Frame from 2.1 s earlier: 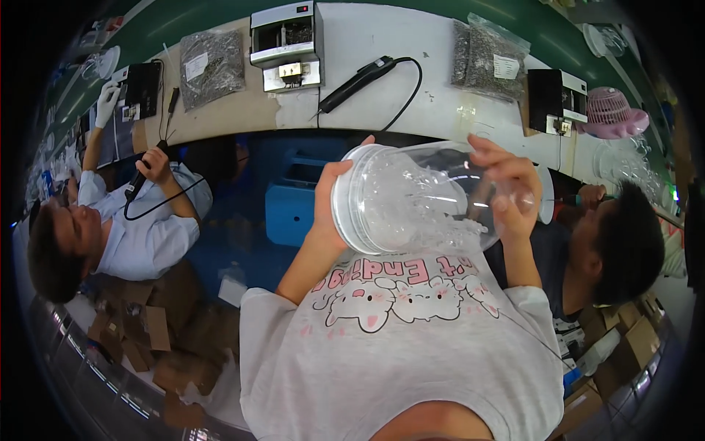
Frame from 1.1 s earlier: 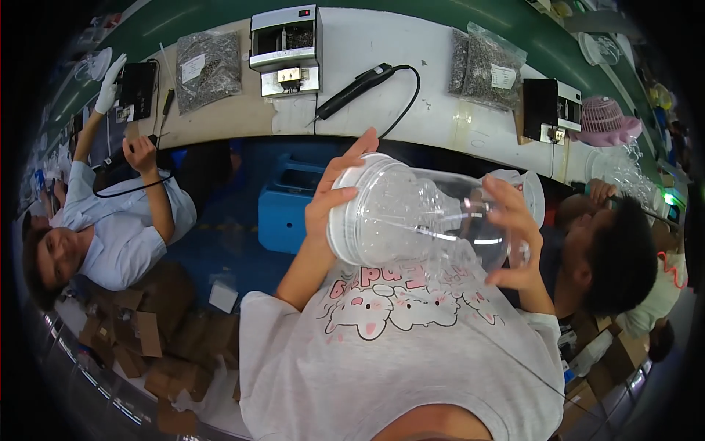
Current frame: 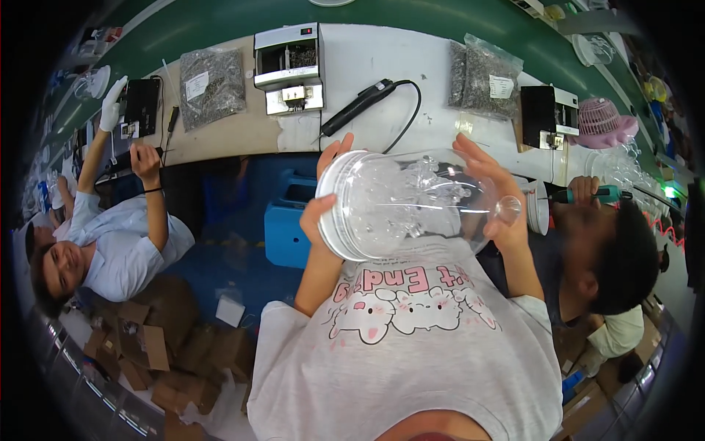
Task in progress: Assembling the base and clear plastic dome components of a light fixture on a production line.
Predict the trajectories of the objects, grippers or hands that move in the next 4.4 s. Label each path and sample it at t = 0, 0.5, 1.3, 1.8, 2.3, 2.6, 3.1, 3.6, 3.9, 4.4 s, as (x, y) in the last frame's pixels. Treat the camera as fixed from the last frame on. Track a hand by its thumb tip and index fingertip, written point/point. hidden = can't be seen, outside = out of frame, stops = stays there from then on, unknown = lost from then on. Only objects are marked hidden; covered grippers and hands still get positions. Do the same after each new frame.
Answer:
clear plastic dome lamp with white rim: (408, 205) (405, 214) (416, 240) (431, 261) (416, 202) (375, 219) (372, 253) (360, 234) (327, 213) (307, 221)
left hand: (332, 200)/(338, 140) (345, 199)/(360, 154) (342, 205)/(367, 199) (366, 264)/(375, 263) (366, 158)/(378, 159) (337, 183)/(348, 186) (332, 216)/(353, 209) (319, 222)/(339, 211) (287, 206)/(305, 189) (271, 221)/(288, 206)
right hand: (491, 219)/(469, 157) (489, 208)/(470, 180) (496, 266)/(485, 232) (535, 304)/(522, 290) (499, 207)/(484, 182) (438, 195)/(424, 183) (423, 233)/(415, 222) (414, 222)/(407, 206) (366, 202)/(364, 180) (329, 205)/(326, 184)

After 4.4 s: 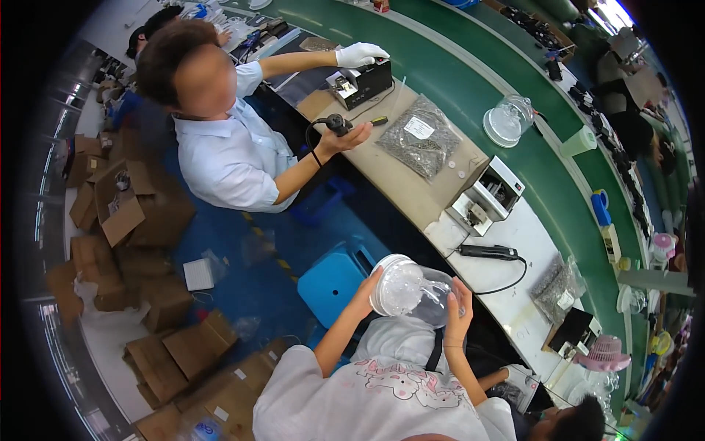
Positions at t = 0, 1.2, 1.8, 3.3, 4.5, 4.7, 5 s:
clear plastic dome lamp with white rim: (412, 291) (516, 321) (548, 307) (522, 309) (490, 318) (494, 317) (504, 308)
round white base plate with battery compartment: hidden (516, 321) (526, 284) (498, 302) (469, 308) hidden hidden
left hand: (379, 266)/(393, 267) (519, 379)/(533, 364) (539, 337)/(548, 272) (500, 312)/(509, 262) (488, 334)/(508, 282) (496, 316)/(502, 265) (499, 287)/(500, 246)
right hand: (451, 295)/(457, 281) (527, 311)/(523, 291) (570, 316)/(570, 292) (563, 309)/(557, 287) (517, 315)/(506, 299) (520, 319)/(511, 302) (544, 320)/(537, 299)

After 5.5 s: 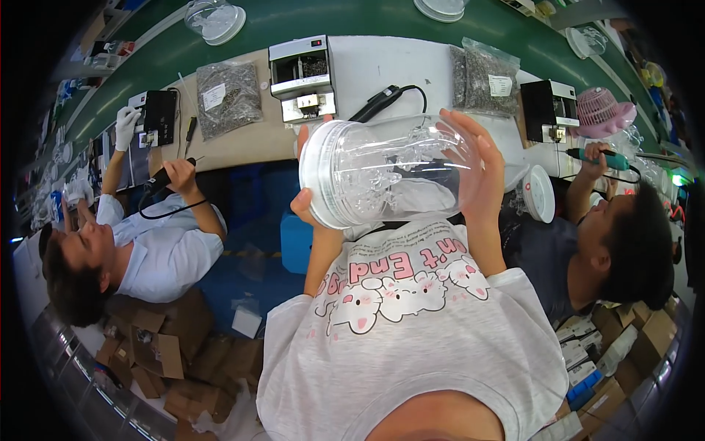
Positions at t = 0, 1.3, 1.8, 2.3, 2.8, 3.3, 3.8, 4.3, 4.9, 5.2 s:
clear plastic dome lamp with white rim: (388, 172) (398, 193) (385, 222) (378, 228) (277, 175) (260, 144) (247, 147) stops
left hand: (303, 189)/(310, 124) (307, 177)/(334, 131) (295, 201)/(335, 156) (277, 200)/(324, 150) (229, 194)/(236, 160) (237, 153)/(241, 140) (237, 157)/(238, 157) (227, 366)/(209, 370) outside outside
right hand: (481, 137)/(453, 115) (489, 184)/(461, 148) (503, 246)/(461, 223) (495, 266)/(458, 249) (224, 209)/(177, 152) (227, 153)/(218, 128) (232, 156)/(224, 122) (295, 175)/(289, 140) (357, 179)/(358, 149) (365, 183)/(366, 154)

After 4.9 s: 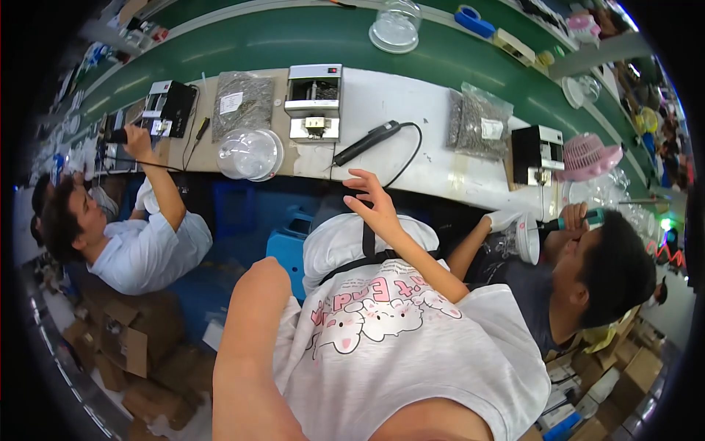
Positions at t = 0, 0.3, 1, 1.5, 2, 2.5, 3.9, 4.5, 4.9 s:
clear plastic dome lamp with white rim: (250, 154) (250, 154) (250, 154) (250, 154) (250, 154) (250, 154) (250, 154) (256, 174) (273, 188)
left hand: outside outside outside outside outside (215, 246)/(223, 221) (216, 179)/(215, 174) (237, 181)/(244, 176) (251, 200)/(247, 188)
right hand: (347, 199)/(352, 172) (354, 204)/(358, 178) (353, 214)/(355, 192) (359, 212)/(360, 191) (376, 239)/(366, 225) (468, 393)/(449, 401) (289, 280)/(282, 281) (281, 157)/(284, 152) (299, 156)/(293, 166)

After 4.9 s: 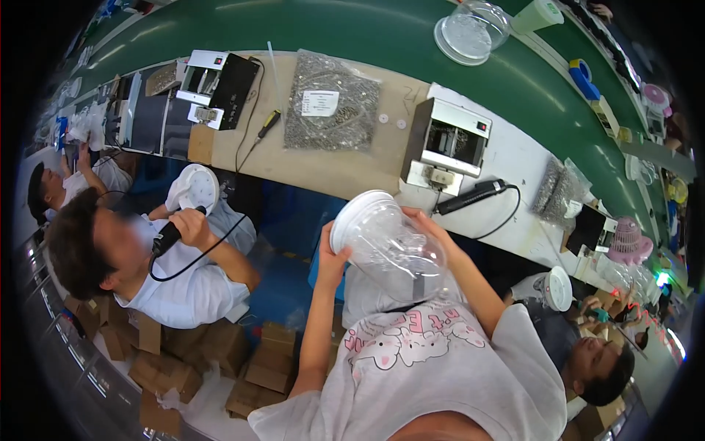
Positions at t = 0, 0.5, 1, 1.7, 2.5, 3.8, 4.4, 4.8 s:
clear plastic dome lamp with white rim: (388, 245) (465, 290) (474, 310) (380, 214) (368, 188) (353, 222) (396, 322) (425, 343)
round white base plate with battery compartment: (359, 216) (427, 271) (441, 295) hidden hidden hidden (421, 289) (425, 315)
left hand: (354, 248)/(340, 221) (424, 302)/(427, 255) (438, 354)/(444, 267) (339, 183)/(348, 185) (332, 167)/(341, 163) (319, 211)/(321, 180) (369, 275)/(388, 255) (349, 296)/(378, 278)
right hand: (420, 211)/(399, 207) (488, 265)/(447, 231) (505, 283)/(465, 246) (404, 186)/(389, 190) (396, 168)/(379, 169) (387, 211)/(405, 175) (421, 334)/(438, 308) (450, 350)/(438, 306)

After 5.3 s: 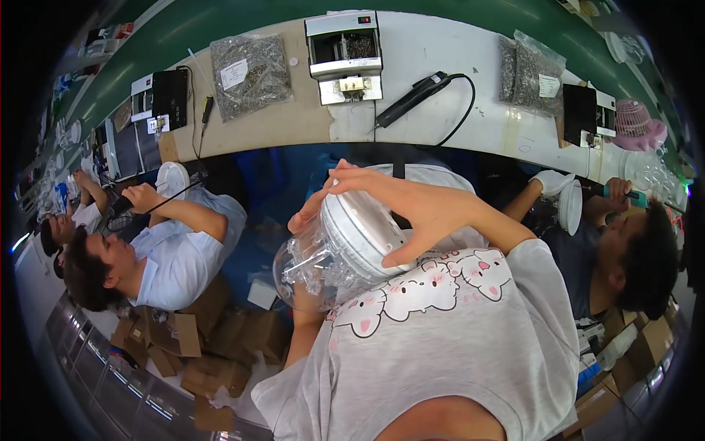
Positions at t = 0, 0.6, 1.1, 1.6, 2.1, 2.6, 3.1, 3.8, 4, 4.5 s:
clear plastic dome lamp with white rim: (336, 248) (350, 219) (379, 209) (395, 222) (385, 221) (384, 225) (378, 226) (380, 227) stops
round white base plate with battery compartment: (371, 223) (374, 176) (414, 173) (445, 204) (431, 205) (429, 213) (445, 208) (478, 192) (511, 187) (523, 148)
left hand: (296, 216)/(325, 187) (309, 192)/(331, 154) (354, 178)/(366, 137) (402, 227)/(422, 153) (375, 227)/(398, 161) (364, 231)/(391, 165) (361, 237)/(396, 171) unknown
right hand: (392, 265)/(336, 191) (386, 209)/(370, 158) (429, 226)/(417, 165) (456, 220)/(443, 177) (434, 201)/(418, 175) (418, 203)/(425, 196) (433, 199)/(438, 195) (497, 171)/(492, 172) (540, 163)/(532, 167) (551, 124)/(541, 126)

